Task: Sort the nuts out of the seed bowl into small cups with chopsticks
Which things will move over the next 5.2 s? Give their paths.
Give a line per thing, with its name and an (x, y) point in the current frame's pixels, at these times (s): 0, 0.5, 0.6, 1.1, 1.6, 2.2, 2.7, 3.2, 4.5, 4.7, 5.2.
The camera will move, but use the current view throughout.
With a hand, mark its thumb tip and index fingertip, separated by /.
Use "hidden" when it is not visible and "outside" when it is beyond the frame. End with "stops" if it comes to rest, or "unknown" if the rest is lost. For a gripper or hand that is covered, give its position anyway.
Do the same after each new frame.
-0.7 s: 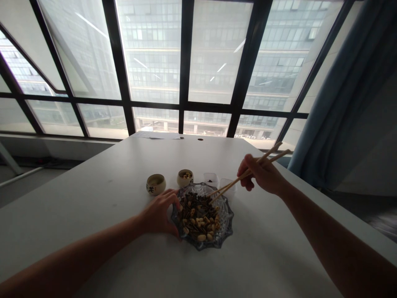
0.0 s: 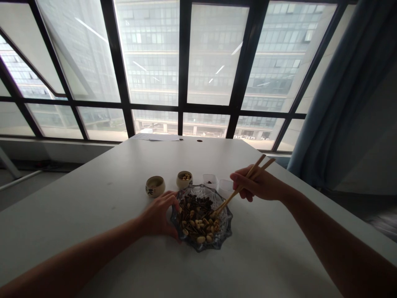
pair of wooden chopsticks: (241, 186) (248, 172) (248, 172) (248, 168) (231, 173) (229, 184) (230, 191) (227, 193) (221, 198) (223, 193) (234, 172)
pale pistachio: (213, 216) (202, 198) (202, 199) (201, 188) hidden hidden hidden hidden hidden hidden hidden
dark oval seed: hidden hidden hidden hidden hidden hidden hidden hidden hidden (184, 217) (193, 183)
right hand: (231, 176)/(236, 192) (248, 152)/(244, 171) (248, 152)/(243, 171) (250, 148)/(244, 166) (232, 162)/(224, 171) (230, 166)/(225, 184) (218, 181)/(222, 198) (217, 180)/(217, 199) (211, 188)/(214, 205) (217, 178)/(216, 196) (236, 155)/(232, 170)

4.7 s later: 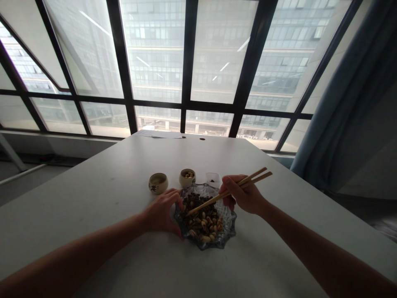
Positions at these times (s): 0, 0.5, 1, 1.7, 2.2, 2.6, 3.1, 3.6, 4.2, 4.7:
pair of wooden chopsticks: (228, 192) (239, 171) (240, 170) (258, 165) (227, 185) (237, 181) (234, 187) (232, 189) (238, 176) (262, 165)
dark oval seed: (187, 214) (196, 181) (198, 179) hidden hidden hidden hidden hidden hidden hidden
small dark dried piece: hidden hidden hidden hidden hidden hidden hidden hidden (197, 194) (222, 173)
right hand: (222, 177)/(220, 195) (242, 154)/(236, 169) (243, 153)/(238, 169) (258, 148)/(250, 165) (220, 176)/(219, 189) (230, 169)/(227, 185) (224, 180)/(225, 193) (217, 187)/(225, 199) (235, 161)/(233, 175) (263, 150)/(261, 163)

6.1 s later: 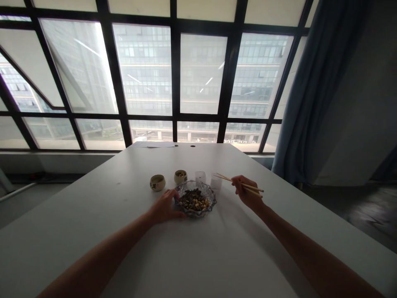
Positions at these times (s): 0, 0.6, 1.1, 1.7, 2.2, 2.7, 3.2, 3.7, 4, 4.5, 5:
pair of wooden chopsticks: (239, 184) (220, 198) (217, 201) (225, 191) (227, 190) (229, 190) (229, 189) (228, 187) (228, 187) (230, 195) (229, 192)
small dark dried piece: hidden hidden (190, 193) (193, 187) (195, 187) (197, 179) (203, 173) (204, 171) hidden hidden hidden
right hand: (232, 179)/(232, 185) (211, 194)/(212, 200) (208, 195)/(210, 202) (219, 183)/(217, 192) (224, 180)/(221, 188) (224, 182)/(221, 189) (225, 182)/(222, 186) (224, 182)/(222, 184) (225, 181)/(222, 184) (225, 184)/(223, 197) (221, 184)/(221, 196)

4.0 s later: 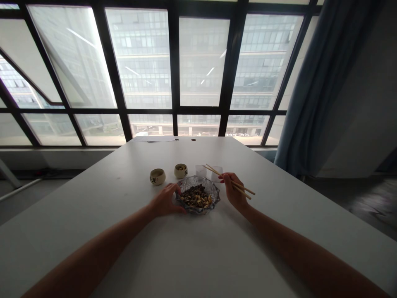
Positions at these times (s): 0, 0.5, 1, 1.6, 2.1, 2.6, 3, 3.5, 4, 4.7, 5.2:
pair of wooden chopsticks: (230, 180) (231, 188) (230, 186) (229, 187) (227, 185) (232, 193) (229, 178) (211, 165) (231, 190) (228, 194) (226, 195)
right hand: (226, 174)/(222, 178) (226, 177)/(224, 190) (222, 178)/(222, 190) (223, 177)/(222, 189) (226, 173)/(226, 184) (224, 184)/(222, 195) (223, 169)/(219, 178) (207, 157)/(205, 165) (222, 184)/(222, 193) (220, 189)/(221, 199) (217, 190)/(219, 201)

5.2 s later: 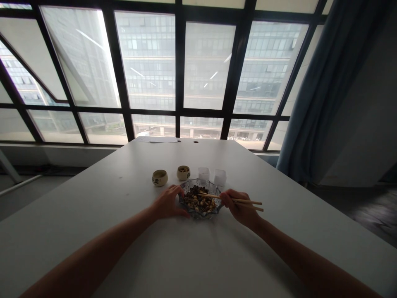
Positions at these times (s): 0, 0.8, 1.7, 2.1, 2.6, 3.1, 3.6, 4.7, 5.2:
pair of wooden chopsticks: (230, 199) (239, 188) (254, 182) (251, 181) (236, 197) (230, 202) (229, 203) (234, 203) (230, 185)
small dark dried piece: hidden (202, 186) (218, 170) (221, 176) hidden hidden hidden hidden hidden
right hand: (221, 194)/(223, 205) (237, 177)/(233, 186) (254, 172)/(247, 179) (251, 173)/(244, 179) (228, 190)/(228, 200) (221, 196)/(225, 206) (219, 196)/(221, 206) (223, 197)/(222, 201) (223, 181)/(222, 184)

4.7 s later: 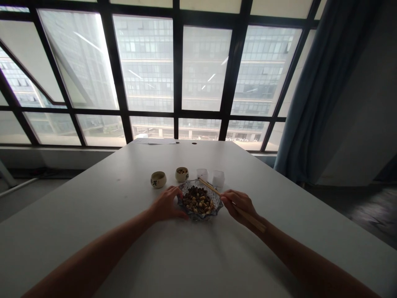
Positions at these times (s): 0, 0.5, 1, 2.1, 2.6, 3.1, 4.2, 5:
pair of wooden chopsticks: (231, 204) (228, 186) (228, 197) (228, 200) (233, 190) (233, 190) (226, 158) (205, 169)
small dark dried piece: hidden hidden hidden hidden (198, 189) (199, 189) (202, 166) hidden
right hand: (221, 198)/(220, 202) (221, 182)/(220, 185) (221, 190)/(221, 200) (219, 192)/(220, 203) (233, 179)/(228, 189) (232, 179)/(228, 189) (220, 149)/(219, 161) (194, 172)/(205, 174)

